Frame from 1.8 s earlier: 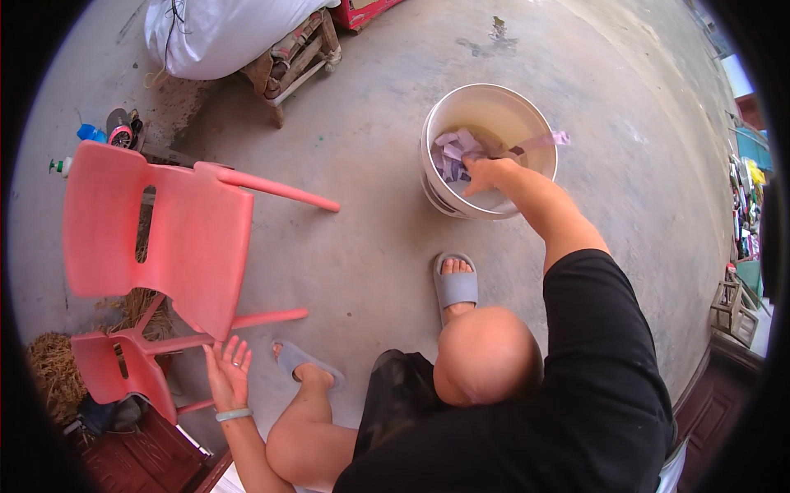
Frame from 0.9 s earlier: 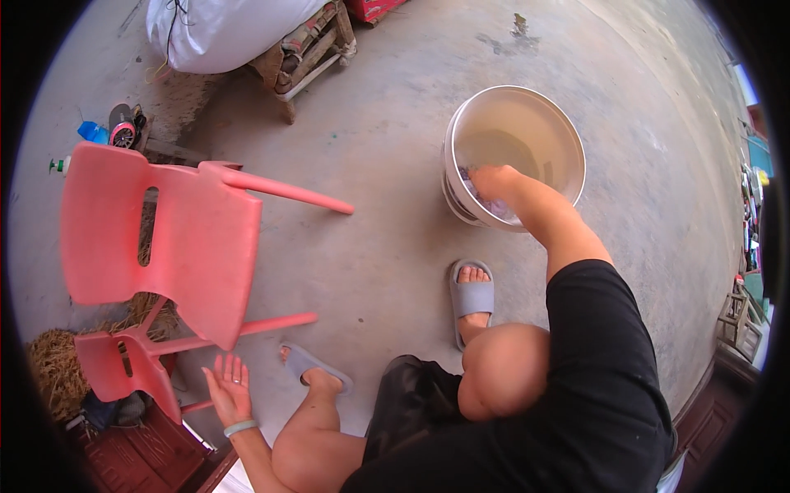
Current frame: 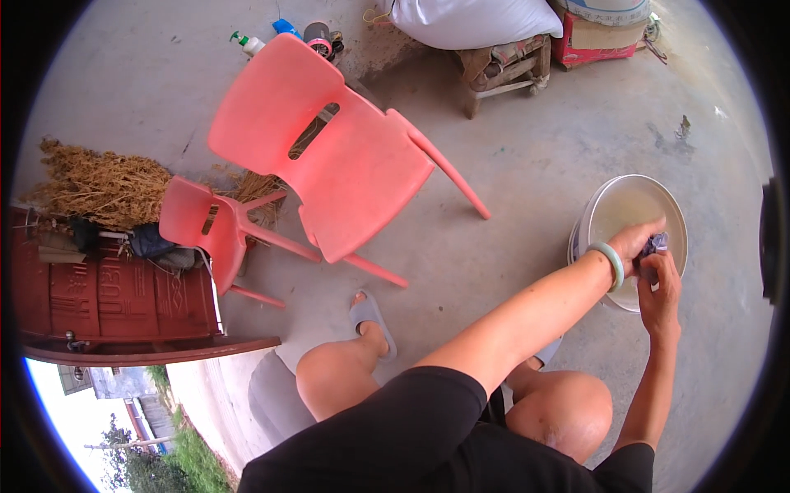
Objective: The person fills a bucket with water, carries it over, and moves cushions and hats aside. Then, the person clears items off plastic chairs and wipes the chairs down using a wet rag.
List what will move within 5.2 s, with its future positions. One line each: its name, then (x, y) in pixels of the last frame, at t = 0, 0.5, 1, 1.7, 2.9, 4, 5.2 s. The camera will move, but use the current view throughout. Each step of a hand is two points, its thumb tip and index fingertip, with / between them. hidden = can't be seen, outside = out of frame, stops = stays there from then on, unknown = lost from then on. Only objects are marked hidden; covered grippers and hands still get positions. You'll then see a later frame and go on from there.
purple rag: (653, 248) (663, 244) (678, 237) hidden (649, 201) (457, 93) (381, 178)
large pink plastic chair: (339, 154) (339, 154) (339, 154) (339, 154) (339, 154) (357, 190) (357, 186)
left hand: (657, 211)/(664, 234) (660, 242)/(669, 241) (677, 248)/(669, 245) (663, 246)/(660, 239) (315, 224)/(327, 225) (376, 273)/(388, 262) (373, 273)/(384, 260)
right hand: (647, 275)/(646, 264) (674, 237)/(671, 225) (682, 246)/(668, 227) (667, 242)/(658, 231) (664, 196)/(649, 182) (460, 108)/(452, 93) (389, 204)/(380, 191)

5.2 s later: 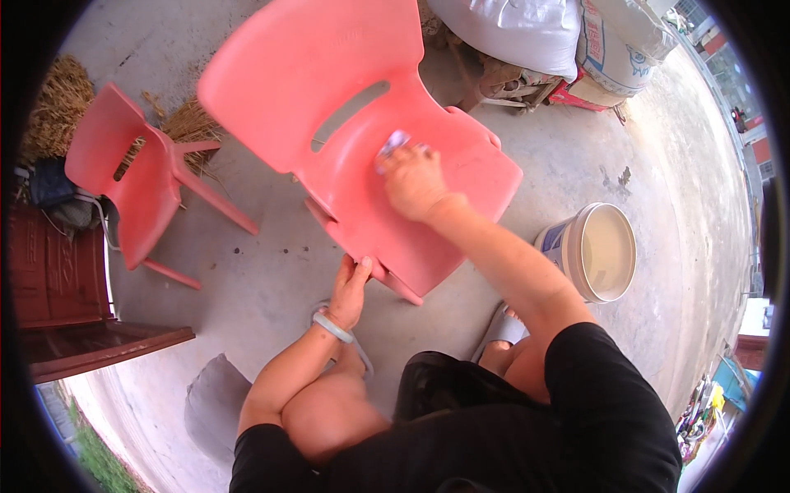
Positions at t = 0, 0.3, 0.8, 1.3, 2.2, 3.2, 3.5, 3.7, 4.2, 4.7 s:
purple rag: (394, 149) (358, 218) (372, 232) (497, 132) (494, 180) (526, 223) (557, 231) (596, 233) hidden hidden
left hand: (364, 257)/(368, 243) (362, 258)/(365, 246) (363, 257)/(368, 242) (354, 259)/(356, 240) (352, 252)/(359, 236) (331, 253)/(345, 242) (326, 254)/(342, 243) (324, 256)/(341, 245) (326, 266)/(345, 269) (332, 265)/(347, 265)
right hand: (397, 180)/(386, 163) (390, 236)/(366, 221) (396, 255)/(377, 241) (499, 128)/(495, 118) (493, 202)/(496, 189) (530, 217)/(525, 202) (578, 221)/(560, 206) (613, 226)/(595, 214) (539, 257)/(536, 248) (552, 267)/(548, 261)

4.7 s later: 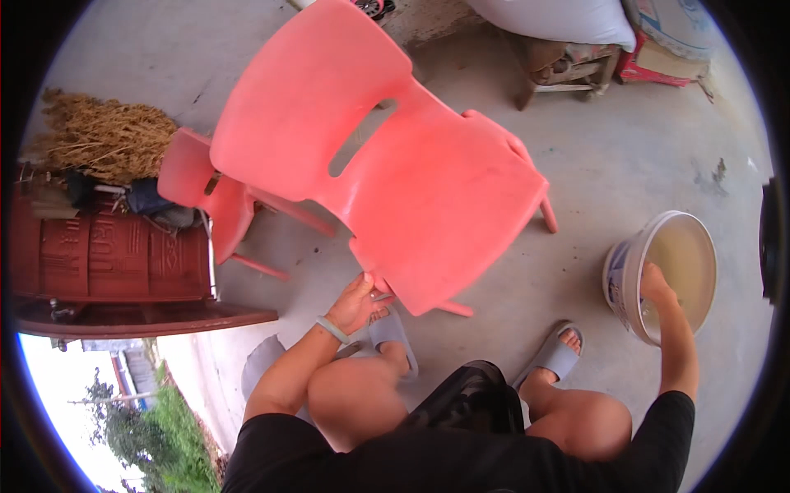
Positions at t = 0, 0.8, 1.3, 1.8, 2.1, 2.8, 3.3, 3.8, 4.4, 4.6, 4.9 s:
purple rag: hidden (680, 253) (689, 263) (686, 282) (684, 294) (681, 247) outside (223, 138) outside (286, 83) (324, 67)
large pink plastic chair: (395, 173) (391, 170) (391, 170) (391, 170) (391, 170) (391, 170) (402, 164) (399, 146) (396, 161) stops
left hand: (366, 272)/(387, 272) (695, 265)/(684, 260) (693, 260)/(689, 271) (706, 283)/(713, 275) (695, 281)/(684, 244) (398, 193)/(371, 155) (306, 166)/(296, 160) (310, 167)/(300, 158) (306, 164)/(300, 161) (306, 168)/(298, 159) (312, 178)/(300, 161)
right hand: (633, 284)/(630, 275) (691, 269)/(685, 258) (698, 276)/(689, 264) (700, 284)/(695, 269) (699, 278)/(685, 266) (700, 241)/(696, 234) outside (240, 156)/(220, 144) (355, 7)/outside (306, 93)/(297, 74) (348, 81)/(331, 60)

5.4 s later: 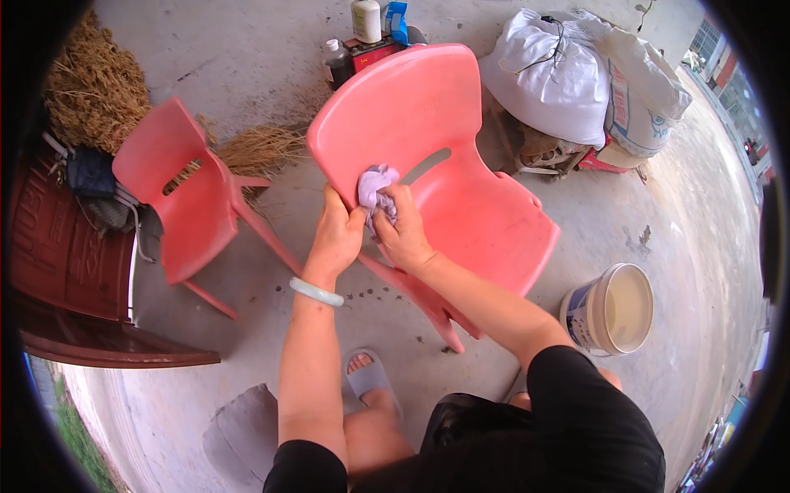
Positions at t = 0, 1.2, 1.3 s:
purple rag: (378, 194) (463, 152) (460, 155)
right hand: (382, 205)/(384, 182) (462, 151)/(472, 139) (460, 155)/(469, 143)

